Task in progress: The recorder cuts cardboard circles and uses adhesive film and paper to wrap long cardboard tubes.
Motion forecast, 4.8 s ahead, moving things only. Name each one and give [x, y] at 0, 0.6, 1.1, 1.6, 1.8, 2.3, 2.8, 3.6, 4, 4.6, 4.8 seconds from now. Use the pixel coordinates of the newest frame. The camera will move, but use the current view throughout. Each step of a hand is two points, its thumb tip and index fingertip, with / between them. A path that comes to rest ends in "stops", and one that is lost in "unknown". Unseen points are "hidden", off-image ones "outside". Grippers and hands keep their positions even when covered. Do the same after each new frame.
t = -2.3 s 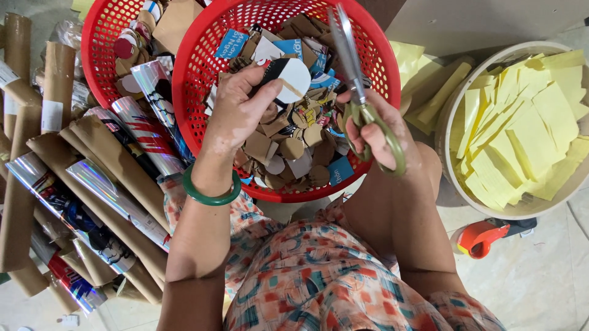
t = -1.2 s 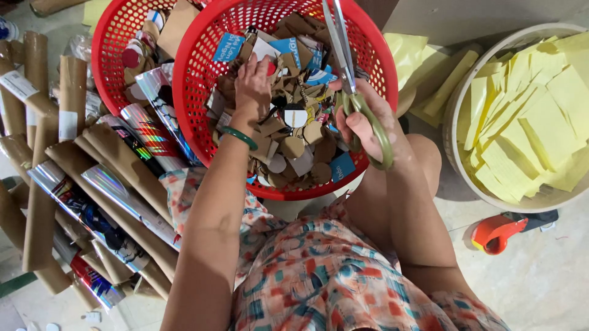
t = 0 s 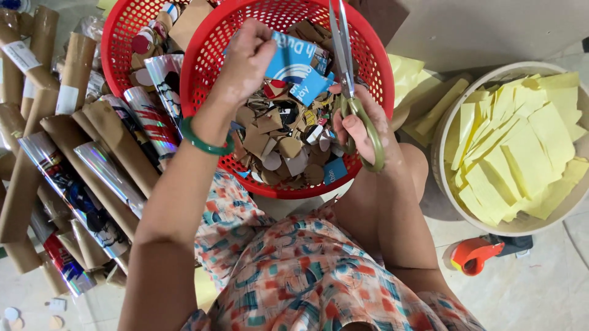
scissors with olive-green handles: [350, 95] [338, 95] [331, 101] [335, 100] [332, 101] [328, 104] [326, 108] [327, 103] [321, 102] stops
brown cardboard piece with blue printed side: [291, 58] [310, 70] [296, 60] [303, 63] [297, 67] [283, 67] [280, 73] [281, 67] [278, 69] [282, 52] [288, 53]
left hand: [270, 44]/[269, 42] [319, 94]/[306, 56] [299, 68]/[296, 48] [306, 71]/[303, 46] [299, 73]/[299, 48] [282, 72]/[275, 48] [277, 69]/[268, 49] [279, 58]/[269, 38] [282, 57]/[267, 42] [294, 61]/[288, 41] [296, 64]/[289, 41]
right hand: [343, 118]/[334, 90] [331, 117]/[327, 99] [330, 132]/[319, 91] [328, 126]/[325, 98] [333, 132]/[322, 100] [331, 135]/[317, 107] [334, 141]/[317, 112] [322, 122]/[319, 107] [327, 130]/[308, 98] [317, 127]/[310, 96] [319, 128]/[308, 96]

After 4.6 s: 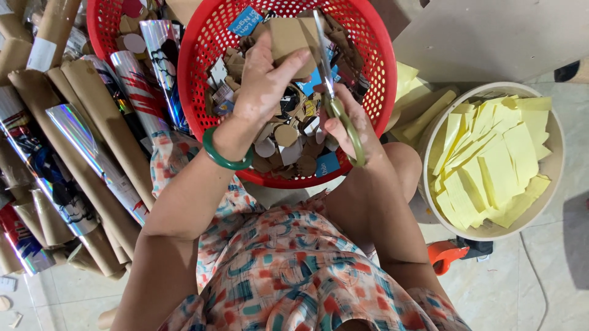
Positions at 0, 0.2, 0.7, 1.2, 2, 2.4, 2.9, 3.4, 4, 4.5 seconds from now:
scissors with olive-green handles: [330, 94] [331, 95] [330, 95] [331, 97] [331, 102] [333, 97] [340, 93] [341, 81] [328, 30] [328, 30]
brown cardboard piece with blue printed side: [294, 44] [301, 46] [305, 52] [300, 58] [289, 66] [299, 66] [288, 53] [254, 62] stops
red plastic basket of cardboard scraps: [287, 83] [287, 83] [287, 83] [287, 83] [287, 83] [287, 83] [287, 83] [287, 83] [322, 64] [320, 54]
left hand: [306, 55]/[301, 34] [307, 58]/[302, 33] [308, 65]/[311, 46] [303, 69]/[305, 51] [294, 71]/[297, 57] [300, 71]/[303, 60] [290, 54]/[283, 45] [304, 59]/[299, 39] [307, 114]/[312, 77] [308, 98]/[315, 68]
right hand: [326, 125]/[316, 92] [328, 126]/[315, 92] [333, 123]/[315, 91] [343, 131]/[316, 96] [340, 133]/[319, 108] [337, 124]/[316, 94] [332, 113]/[328, 99] [336, 112]/[349, 81] [324, 112]/[339, 82] [304, 165]/[300, 120]

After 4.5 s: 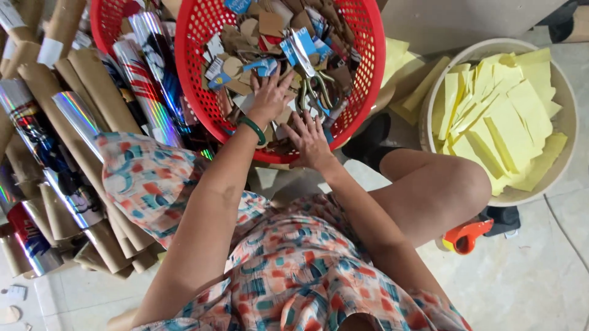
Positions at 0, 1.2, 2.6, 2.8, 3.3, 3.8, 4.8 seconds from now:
red plastic basket of cardboard scraps: [281, 57] [255, 32] [265, 36] [258, 38] [255, 21] outside [258, 28]
left hand: [291, 100]/[293, 70] [285, 110]/[271, 60] [274, 127]/[268, 93] [269, 145]/[276, 96] [246, 117]/[275, 100] [253, 146]/[254, 112] [262, 147]/[259, 126]
right hand: [292, 166]/[283, 122] [278, 124]/[290, 103] [305, 92]/[334, 58] [309, 86]/[342, 54] [321, 39]/outside outside [278, 155]/[286, 94]

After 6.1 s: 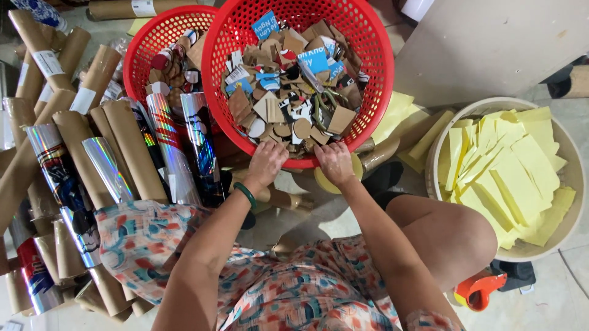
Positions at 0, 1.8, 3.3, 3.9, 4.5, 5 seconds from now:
red plastic basket of cardboard scraps: [297, 74] [302, 27] hidden hidden hidden hidden
right hand: [321, 155]/[318, 145] [343, 23]/[344, 26] [320, 96]/[325, 84] [313, 143]/[315, 116] [311, 164]/[314, 139] [311, 164]/[313, 138]

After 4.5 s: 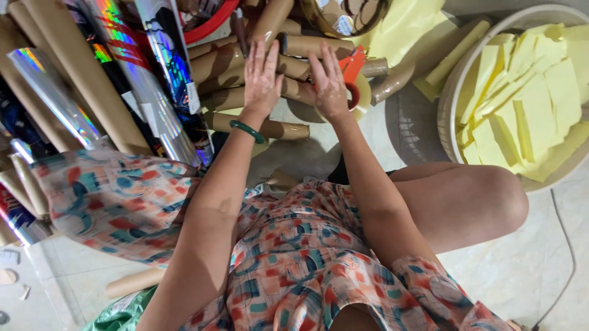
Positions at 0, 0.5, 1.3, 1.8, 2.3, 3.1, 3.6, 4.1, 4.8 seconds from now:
long brown cardboard tube: [92, 78] [92, 78] [92, 78] [92, 78] [92, 78] [92, 78] [92, 78] [142, 99] [146, 90]
holographic tube with red stripes: [143, 81] [143, 81] [143, 81] [143, 81] [143, 81] [143, 81] [143, 81] [69, 112] [115, 96]
left hand: [281, 74]/[275, 38] [283, 77]/[277, 42] [282, 82]/[276, 48] [284, 76]/[287, 43] [269, 79]/[257, 47] [217, 87]/[186, 68] [191, 100]/[158, 81] [187, 104]/[149, 85] [186, 94]/[144, 82]
right hand: [307, 85]/[311, 51] [307, 85]/[311, 51] [304, 85]/[305, 52] [298, 73]/[300, 36] [274, 62]/[269, 24] [224, 81]/[200, 48] [203, 100]/[182, 63] [199, 99]/[188, 59] [195, 87]/[194, 51]

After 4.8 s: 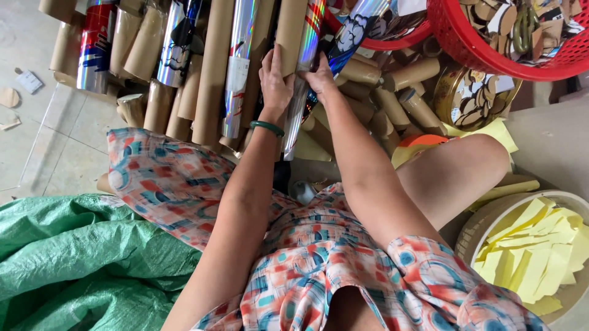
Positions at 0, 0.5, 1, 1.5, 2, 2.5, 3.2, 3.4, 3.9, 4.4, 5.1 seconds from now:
long brown cardboard tube: [286, 53] [303, 64] [387, 117] [444, 143] [463, 137] [471, 137] [468, 137] [460, 134] [478, 149] [462, 143] [421, 136]
holographic tube with red stripes: [306, 55] [323, 69] [404, 128] [467, 163] [498, 156] [504, 160] [507, 165] [510, 166] [500, 176] [479, 170] [468, 166]
left hand: [291, 74]/[275, 42] [307, 76]/[293, 43] [376, 125]/[369, 92] [422, 148]/[419, 114] [449, 138]/[443, 110] [449, 148]/[446, 115] [447, 149]/[450, 120] [447, 146]/[450, 119] [458, 159]/[475, 126] [439, 151]/[461, 130] [418, 158]/[427, 147]
right hand: [297, 73]/[317, 48] [314, 72]/[328, 54] [380, 123]/[402, 108] [424, 149]/[447, 139] [451, 140]/[477, 130] [451, 147]/[479, 143] [442, 155]/[473, 150] [444, 156]/[475, 148] [442, 161]/[468, 164] [436, 160]/[449, 162] [437, 157]/[441, 158]

